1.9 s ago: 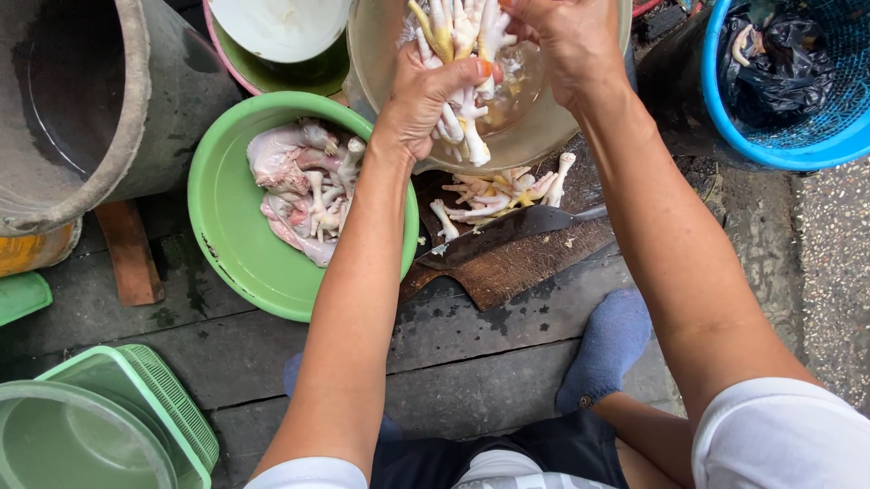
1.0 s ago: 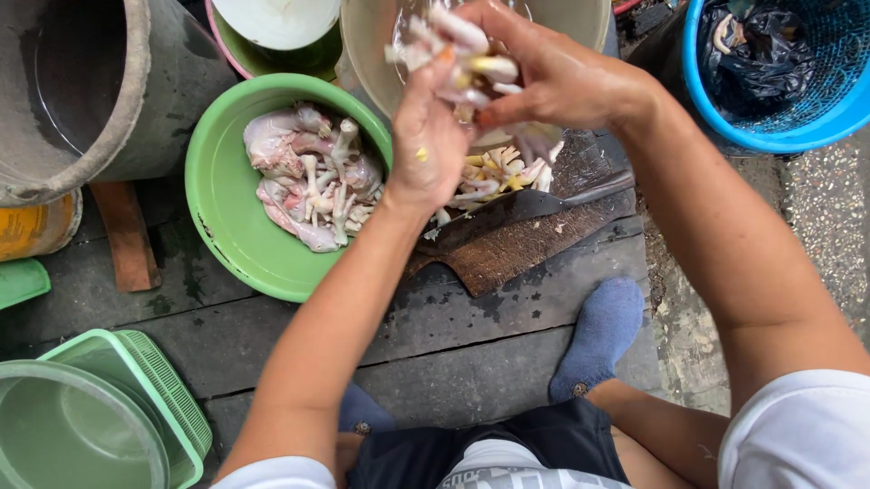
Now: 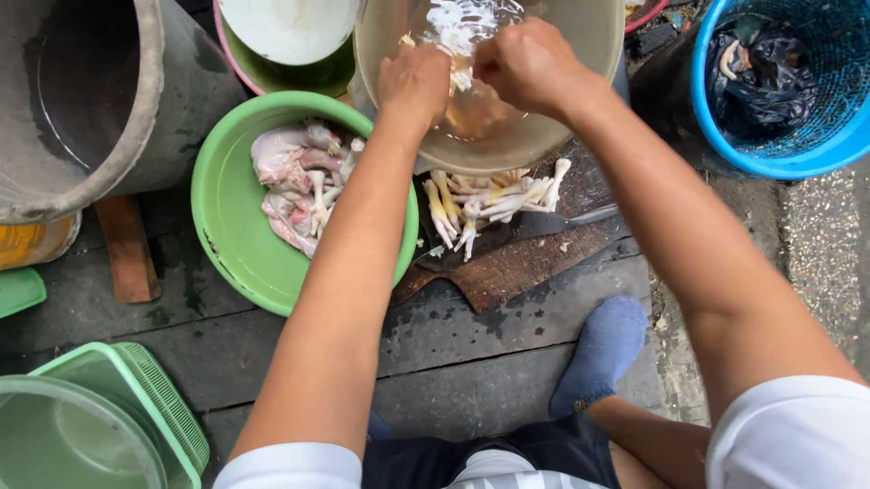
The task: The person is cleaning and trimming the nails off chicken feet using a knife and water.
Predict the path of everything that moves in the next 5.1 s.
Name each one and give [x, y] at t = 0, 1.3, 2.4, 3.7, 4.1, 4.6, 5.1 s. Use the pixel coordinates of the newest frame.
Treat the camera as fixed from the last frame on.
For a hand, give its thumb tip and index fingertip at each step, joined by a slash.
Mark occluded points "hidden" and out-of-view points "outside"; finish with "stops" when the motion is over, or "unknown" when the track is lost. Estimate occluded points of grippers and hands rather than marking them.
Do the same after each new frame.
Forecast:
beige plastic basin: [489, 61] [489, 61] [490, 47] outside outside [741, 92] [596, 47]
small bunch of chicken feet: [459, 71] [452, 34] [396, 36] [677, 99] [677, 148] [706, 182] [420, 53]
left hand: [430, 86]/[439, 73] outside [384, 10]/outside [710, 108]/[717, 99] [709, 158]/[712, 154] [727, 190]/[731, 188] [453, 72]/[438, 52]
right hand: [486, 78]/[473, 75] [469, 42]/[464, 47] [589, 30]/outside outside outside unknown

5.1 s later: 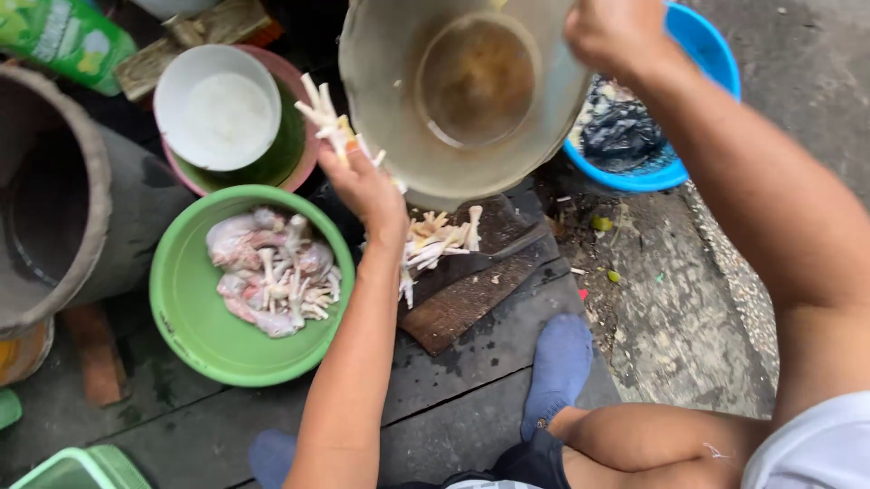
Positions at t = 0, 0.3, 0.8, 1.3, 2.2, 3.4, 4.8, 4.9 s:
beige plastic basin: [481, 103] [413, 94] [423, 94] [423, 94] [416, 104] [391, 127] stops
large bunch of chicken feet: [424, 247] [424, 247] [424, 247] [424, 247] [424, 247] [432, 244] [442, 224] [441, 227]
small bunch of chicken feet: [340, 129] [304, 125] [341, 117] [415, 108] [384, 120] stops
left hand: [360, 144]/[345, 129] [306, 146]/[289, 132] [320, 117]/[317, 101] [404, 121]/[401, 98] [378, 167]/[385, 138] [430, 226]/[440, 217] [408, 233]/[415, 225] [404, 236]/[403, 219]

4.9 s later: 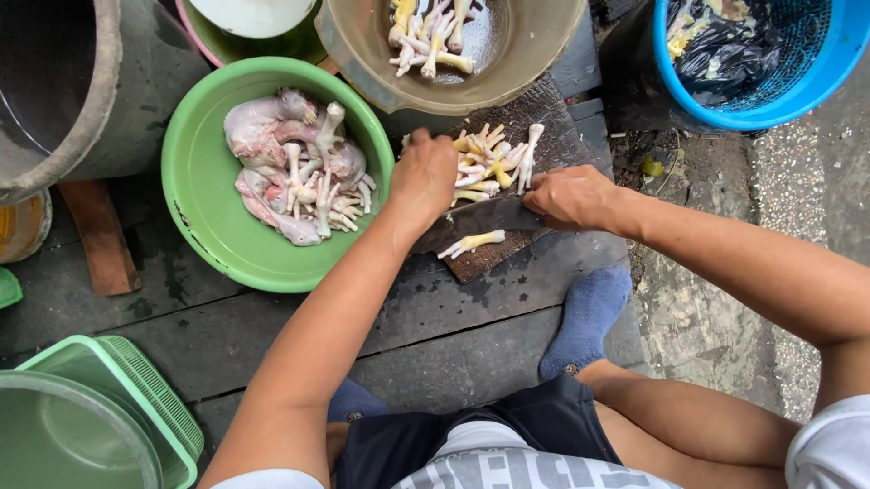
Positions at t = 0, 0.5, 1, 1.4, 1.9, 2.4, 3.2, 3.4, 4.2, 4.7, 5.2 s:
large bunch of chicken feet: [478, 163] [465, 164] [482, 44] [445, 47] stops
handful of pale chicken feet: hidden hidden [497, 167] [491, 178] [490, 184] [456, 31] hidden hidden hidden hidden hidden
few pale chicken feet: hidden hidden hidden hidden hidden [453, 186] [489, 153] [475, 32] hidden hidden hidden
yellow chicken foot: [473, 243] [473, 243] [473, 243] [473, 243] [473, 243] [473, 243] [473, 243] [473, 243] [473, 243] [467, 245] [444, 9]
pinkish chicken foot: hidden hidden hidden hidden hidden [529, 174] [528, 83] hidden hidden hidden hidden
white chicken foot: hidden hidden [424, 204] [424, 204] [424, 204] [424, 204] [424, 204] [424, 204] [474, 109] hidden hidden
left hand: [437, 168]/[438, 149] [451, 174]/[451, 142] [493, 86]/[486, 38] [465, 162]/[478, 159] [463, 179]/[468, 172] [449, 58]/[467, 33] [480, 132]/[484, 125] [442, 66]/[466, 18] [426, 70]/[441, 26] [436, 77]/[454, 57] [434, 48]/[436, 38]
right hand: [546, 212]/[533, 196] [476, 191]/[460, 149] [489, 99]/[480, 53] [510, 164]/[482, 155] [510, 181]/[491, 159] [523, 57]/[521, 41] [533, 114]/[525, 89] [523, 39]/[522, 28] [505, 116]/[514, 106] [476, 235]/[481, 230] [500, 69]/[491, 57]

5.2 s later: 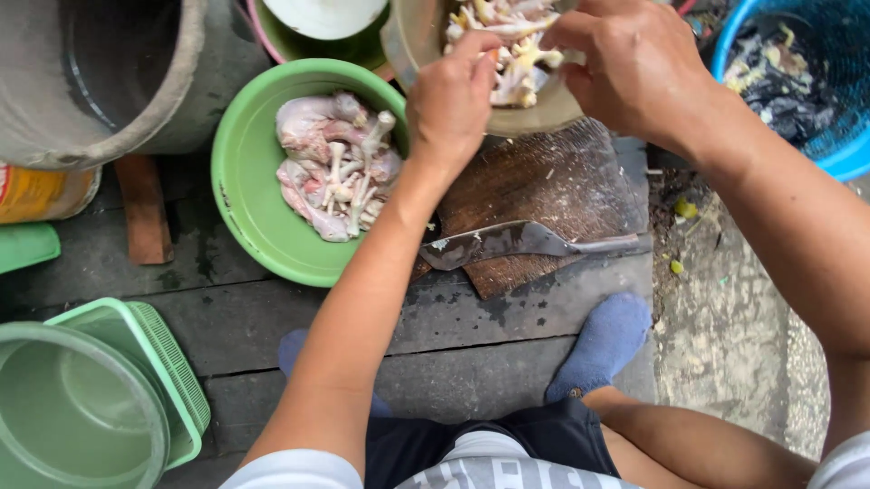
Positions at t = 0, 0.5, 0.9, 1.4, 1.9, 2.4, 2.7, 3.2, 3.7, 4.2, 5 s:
left hand: [494, 57]/[497, 48] [496, 52]/[496, 34] [454, 31]/[445, 8] [486, 44]/[506, 17] [492, 62]/[505, 31] [517, 49]/[505, 39] [499, 62]/[502, 41] [415, 99]/[435, 71] [381, 114]/[410, 55] [414, 36]/outside [332, 7]/outside
right hand: [560, 87]/[553, 75] [507, 89]/[499, 86] [489, 124]/[497, 92] [558, 20]/[548, 13] [564, 17]/[545, 21] [544, 27]/[548, 18] [550, 21]/outside outside outside unknown

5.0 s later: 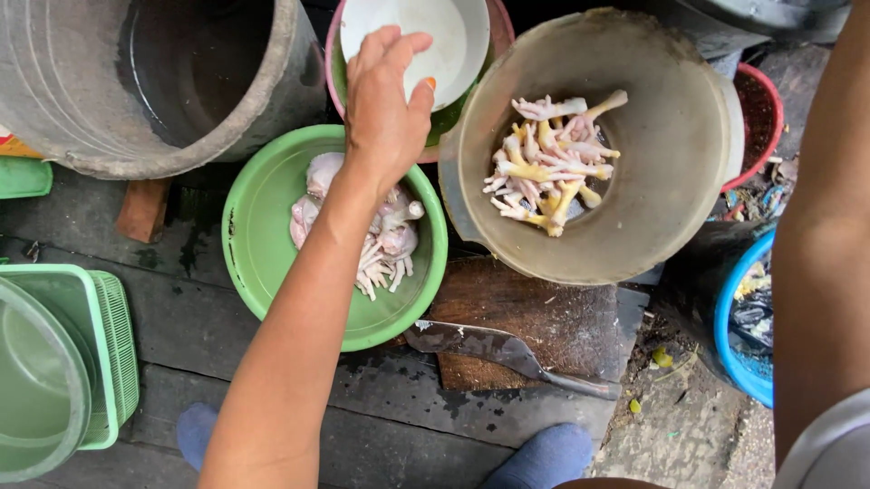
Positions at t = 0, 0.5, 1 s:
left hand: [426, 87]/[424, 38] [492, 61]/[502, 3] [511, 18]/outside

